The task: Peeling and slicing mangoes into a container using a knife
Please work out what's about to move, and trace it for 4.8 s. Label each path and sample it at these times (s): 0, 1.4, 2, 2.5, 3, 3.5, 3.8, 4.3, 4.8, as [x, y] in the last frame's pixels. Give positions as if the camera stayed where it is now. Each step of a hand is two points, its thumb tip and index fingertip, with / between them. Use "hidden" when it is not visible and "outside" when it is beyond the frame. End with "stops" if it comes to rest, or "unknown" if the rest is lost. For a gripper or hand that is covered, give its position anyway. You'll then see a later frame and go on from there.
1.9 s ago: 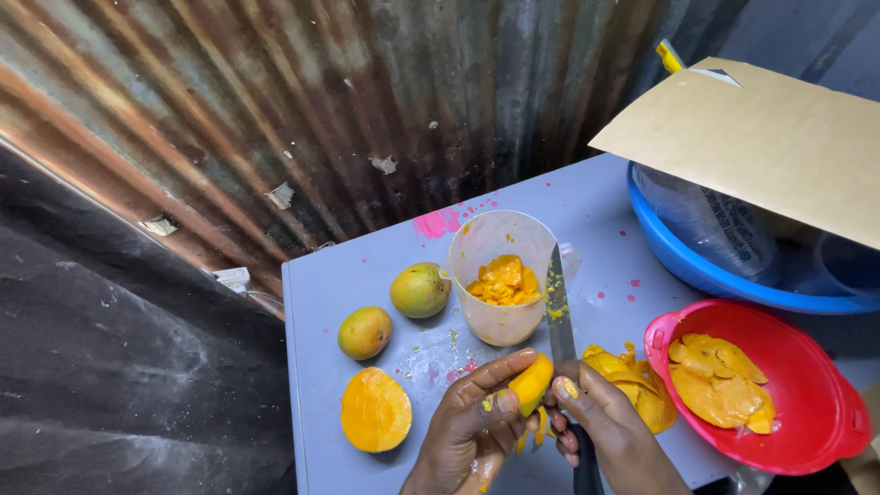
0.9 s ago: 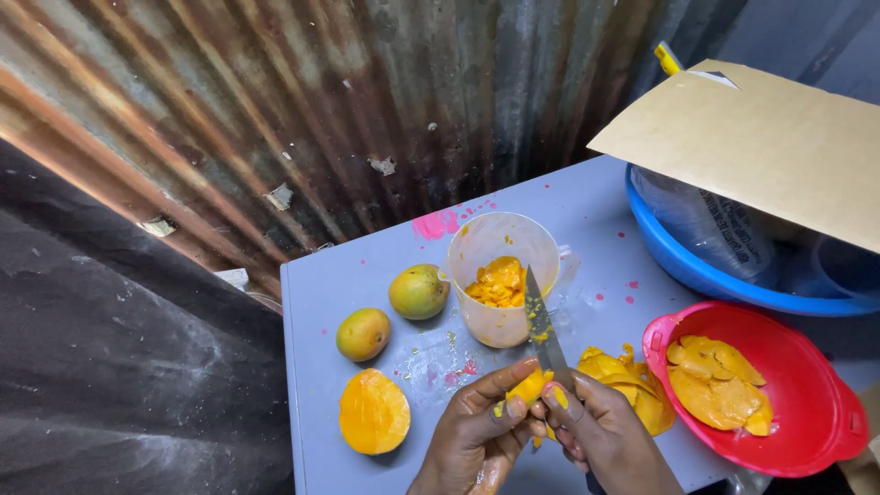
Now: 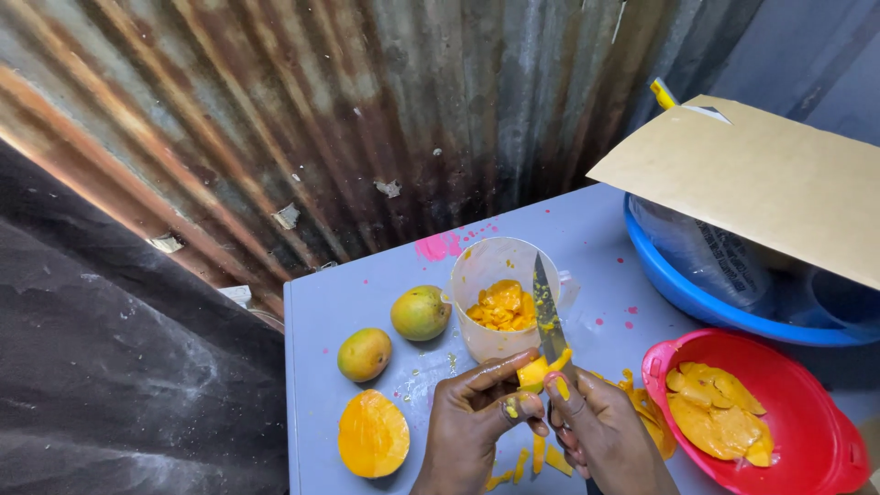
black-handled kitchen knife: [557, 357] [513, 295] [576, 312] [630, 393] [598, 408] [560, 460] [540, 454] [501, 420] [471, 419]
small mango slice: [538, 373] [515, 297] [588, 304] hidden hidden hidden hidden hidden hidden
green-skinned mango half: [373, 433] [373, 433] [373, 433] [373, 433] [379, 427] [384, 425] [376, 435] [351, 451] [380, 457]
left hand: [541, 403]/[538, 356] [507, 315]/[494, 291] [480, 295]/[482, 279] [379, 376]/[370, 358] [418, 464]/[345, 396] [418, 463]/[369, 398] [372, 450]/[405, 407] [322, 435]/[406, 399] [346, 421]/[414, 406]
right hand: [553, 375]/[557, 416] [517, 305]/[509, 348] [577, 309]/[573, 367] [650, 373]/[618, 432] [597, 458]/[585, 422] outside/[574, 473] outside/[558, 460] [531, 484]/[520, 451] [492, 461]/[479, 458]

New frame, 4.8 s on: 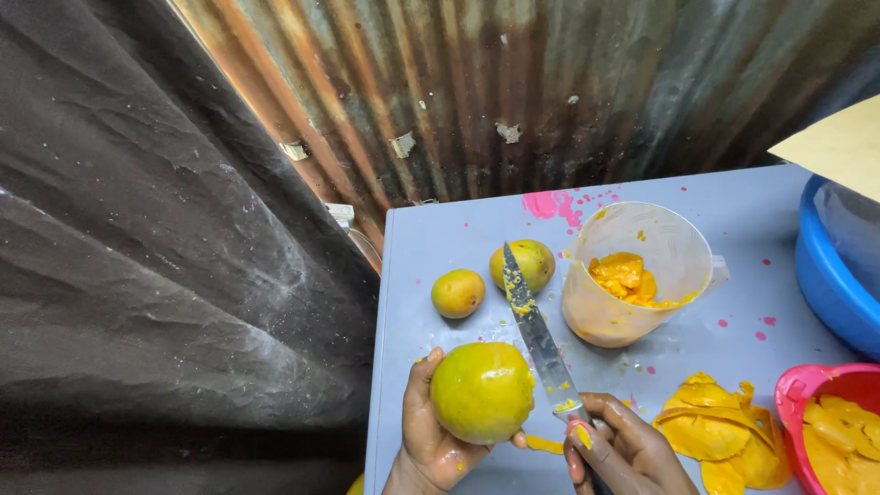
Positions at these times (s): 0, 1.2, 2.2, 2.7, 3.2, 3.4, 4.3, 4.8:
black-handled kitchen knife: [558, 382] [571, 395] [558, 379] [546, 395] [534, 411] [526, 412] [506, 419] [488, 412]
green-skinned mango half: [483, 392] [487, 398] [493, 398] [494, 382] [490, 368] [498, 374] [476, 384] [470, 376]
left hand: [438, 350]/[504, 355] [481, 361]/[496, 341] [489, 348]/[501, 335] [487, 326]/[491, 323] [485, 313]/[482, 317] [495, 315]/[484, 333] [468, 348]/[485, 324] [454, 339]/[473, 326]
right hand: [574, 429]/[558, 422] [581, 443]/[595, 445] [564, 433]/[587, 422] unknown

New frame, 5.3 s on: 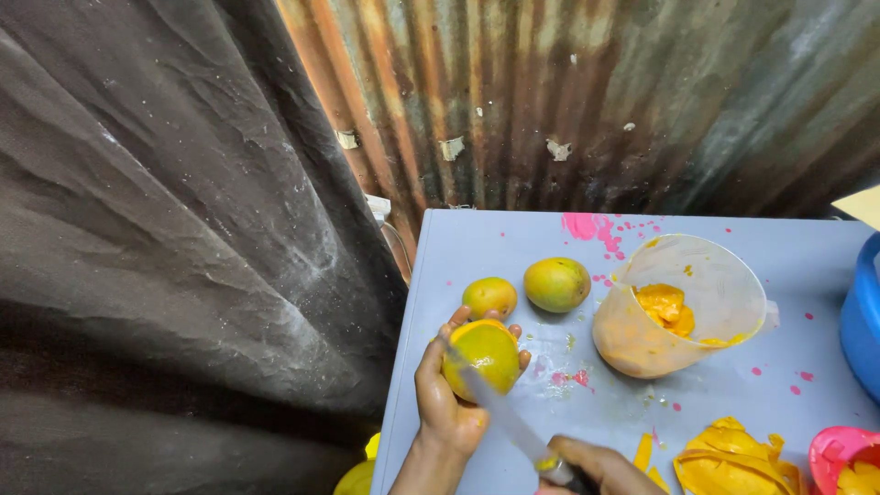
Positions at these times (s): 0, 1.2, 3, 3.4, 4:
black-handled kitchen knife: [517, 429] [565, 371] [536, 412] [531, 427] [554, 383]
green-skinned mango half: [483, 360] [520, 399] [469, 335] [469, 336] [458, 328]
left hand: [448, 326]/[466, 313] [462, 359]/[460, 342] [445, 297]/[496, 306] [449, 301]/[497, 305] [432, 289]/[471, 283]
right hand: [530, 491]/[551, 484] [555, 402]/[535, 394] [586, 474]/[556, 416] [573, 490]/[561, 433] [602, 440]/[581, 381]

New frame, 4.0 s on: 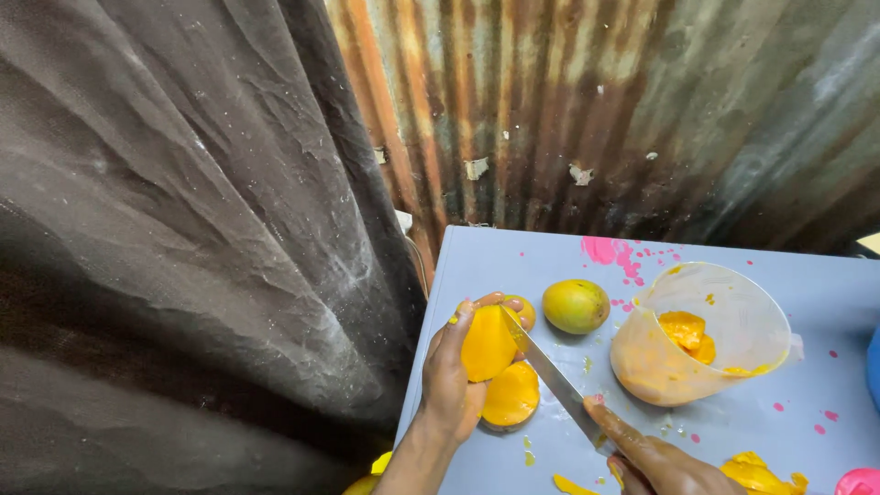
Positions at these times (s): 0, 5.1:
green-skinned mango half: [488, 342] [478, 322]
left hand: [465, 304]/[501, 300] [457, 294]/[477, 275]

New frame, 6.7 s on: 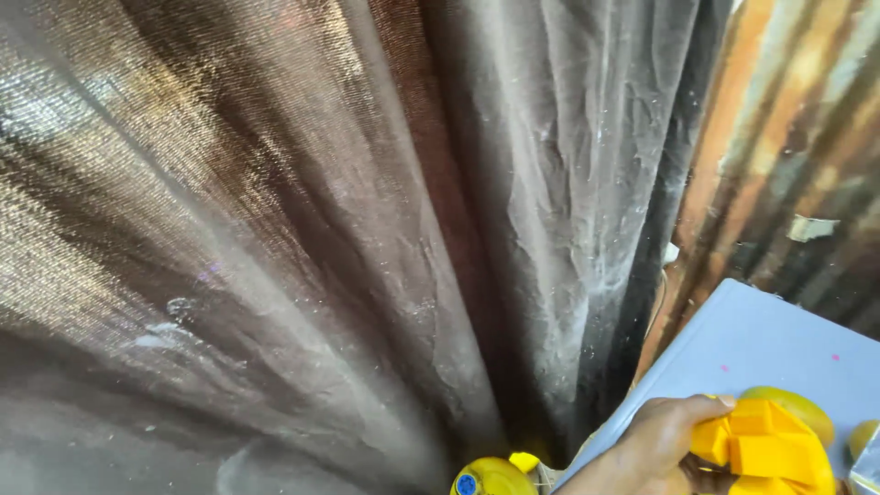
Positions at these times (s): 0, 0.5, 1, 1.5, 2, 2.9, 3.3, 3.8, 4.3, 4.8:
green-skinned mango half: [763, 447] [788, 447] [802, 403] outside outside outside outside outside outside outside
left hand: [730, 401]/[737, 412] [746, 444]/[770, 423] [800, 428]/[814, 409] outside outside outside outside outside outside outside

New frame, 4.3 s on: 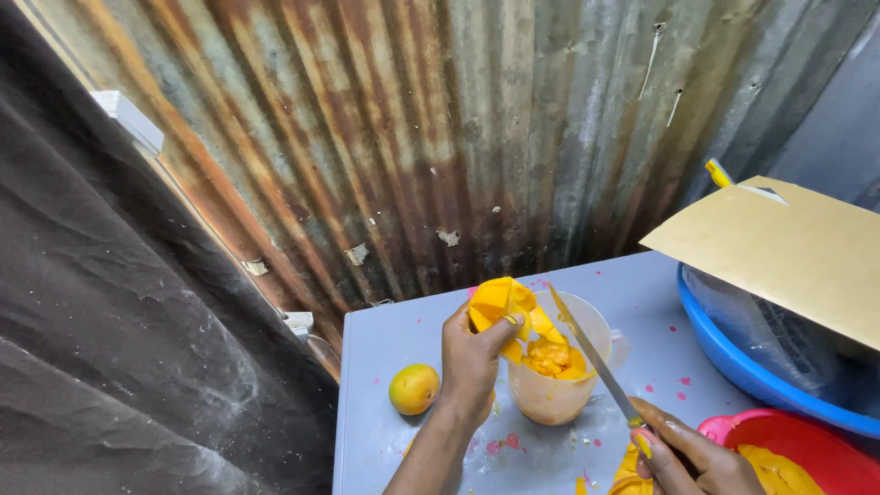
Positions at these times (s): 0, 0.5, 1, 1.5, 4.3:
black-handled kitchen knife: [613, 388] [589, 392] [586, 398] [579, 399] [578, 411]
left hand: [519, 320]/[512, 304] [518, 312]/[503, 292] [522, 318]/[507, 270] [533, 322]/[516, 279] [515, 294]/[515, 296]
right hand: [645, 439]/[631, 399] [625, 435]/[605, 403] [618, 442]/[601, 394] [604, 440]/[593, 389] [610, 441]/[568, 404]

